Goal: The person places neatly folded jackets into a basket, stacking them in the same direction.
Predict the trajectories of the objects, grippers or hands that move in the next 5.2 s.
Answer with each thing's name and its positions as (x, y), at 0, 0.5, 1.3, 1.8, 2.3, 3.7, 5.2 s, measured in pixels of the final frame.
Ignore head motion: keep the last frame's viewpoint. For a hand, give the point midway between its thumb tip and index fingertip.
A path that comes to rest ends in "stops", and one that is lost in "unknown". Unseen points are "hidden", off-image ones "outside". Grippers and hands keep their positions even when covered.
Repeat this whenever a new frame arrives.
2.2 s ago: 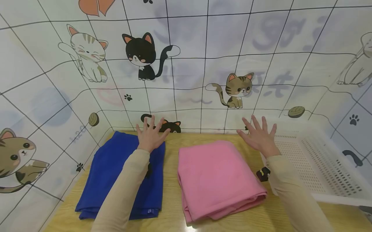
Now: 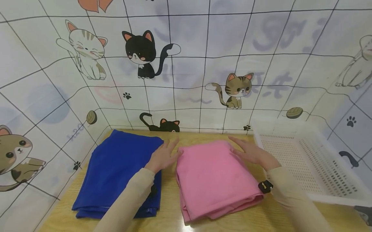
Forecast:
folded pink jacket: (216, 179) (216, 179) (216, 179) (215, 177) (210, 174) (210, 162) (221, 154)
left hand: (183, 144) (186, 155) (191, 163) (189, 165) (184, 160) (186, 146) (195, 137)
right hand: (232, 142) (234, 150) (234, 154) (235, 156) (233, 157) (234, 146) (250, 140)

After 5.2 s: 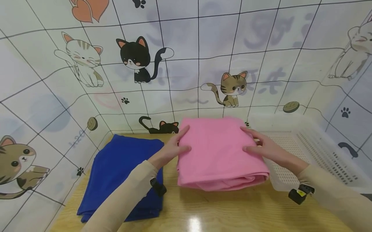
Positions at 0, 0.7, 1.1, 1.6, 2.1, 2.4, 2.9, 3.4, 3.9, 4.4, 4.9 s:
folded pink jacket: (219, 152) (234, 151) (242, 149) (253, 150) (261, 146) (267, 146) (275, 144) (285, 144) (298, 144) (307, 145) (302, 151)
left hand: (193, 137) (209, 135) (215, 134) (224, 133) (231, 131) (237, 130) (244, 130) (254, 130) (266, 130) (274, 132) (273, 141)
right hand: (246, 137) (261, 135) (268, 133) (279, 133) (286, 130) (291, 128) (299, 127) (310, 125) (325, 125) (334, 125) (329, 132)

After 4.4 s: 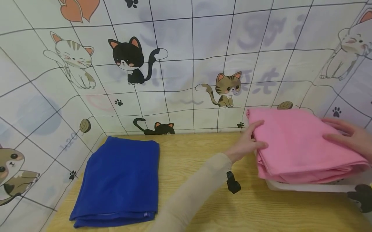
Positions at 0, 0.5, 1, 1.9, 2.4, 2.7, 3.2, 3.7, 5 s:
folded pink jacket: (301, 144) (296, 150) (295, 156) (296, 158) (291, 160) stops
left hand: (268, 133) (268, 141) (268, 148) (272, 148) (274, 152) (274, 152) (275, 153) (275, 153) (245, 143)
right hand: (326, 124) (321, 132) (317, 138) (320, 139) (308, 152) (303, 163) (299, 163) (301, 162) (292, 144)

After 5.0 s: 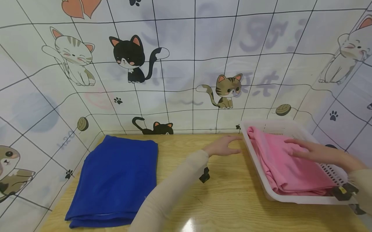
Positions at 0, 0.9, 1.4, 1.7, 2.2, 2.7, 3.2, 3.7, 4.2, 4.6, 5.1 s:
left hand: (244, 144) (219, 140) (207, 140) (201, 138) (191, 136) (186, 137) unknown
right hand: (291, 147) (274, 137) (262, 134) (256, 133) (243, 130) (232, 130) unknown

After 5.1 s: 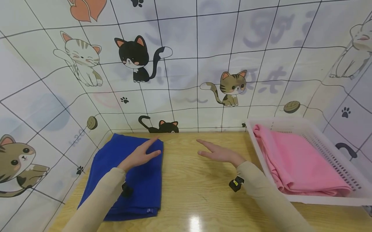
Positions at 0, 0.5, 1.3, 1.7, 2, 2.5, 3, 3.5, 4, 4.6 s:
folded blue jacket: (123, 177) (123, 177) (123, 177) (123, 177) (123, 177) (125, 177) (130, 177) (134, 177) stops
left hand: (161, 144) (147, 144) (118, 149) (109, 152) (105, 154) (107, 158) (108, 162) (110, 164) (111, 165) (113, 165)

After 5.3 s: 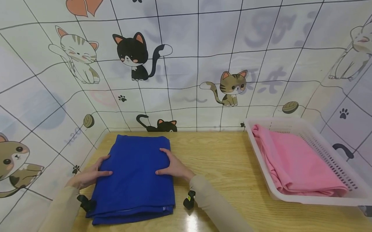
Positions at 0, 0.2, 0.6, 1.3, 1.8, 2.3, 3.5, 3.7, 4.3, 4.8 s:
folded blue jacket: (136, 178) (136, 178) (138, 177) (146, 174) (153, 168) (160, 165) (182, 167) (184, 166) (191, 161) (197, 157)
left hand: (113, 165) (114, 165) (116, 165) (123, 160) (128, 156) (136, 152) (158, 150) (160, 149) (165, 144) (170, 139)
right hand: (159, 160) (160, 160) (161, 159) (166, 155) (174, 152) (182, 147) (204, 147) (206, 147) (212, 140) (218, 135)

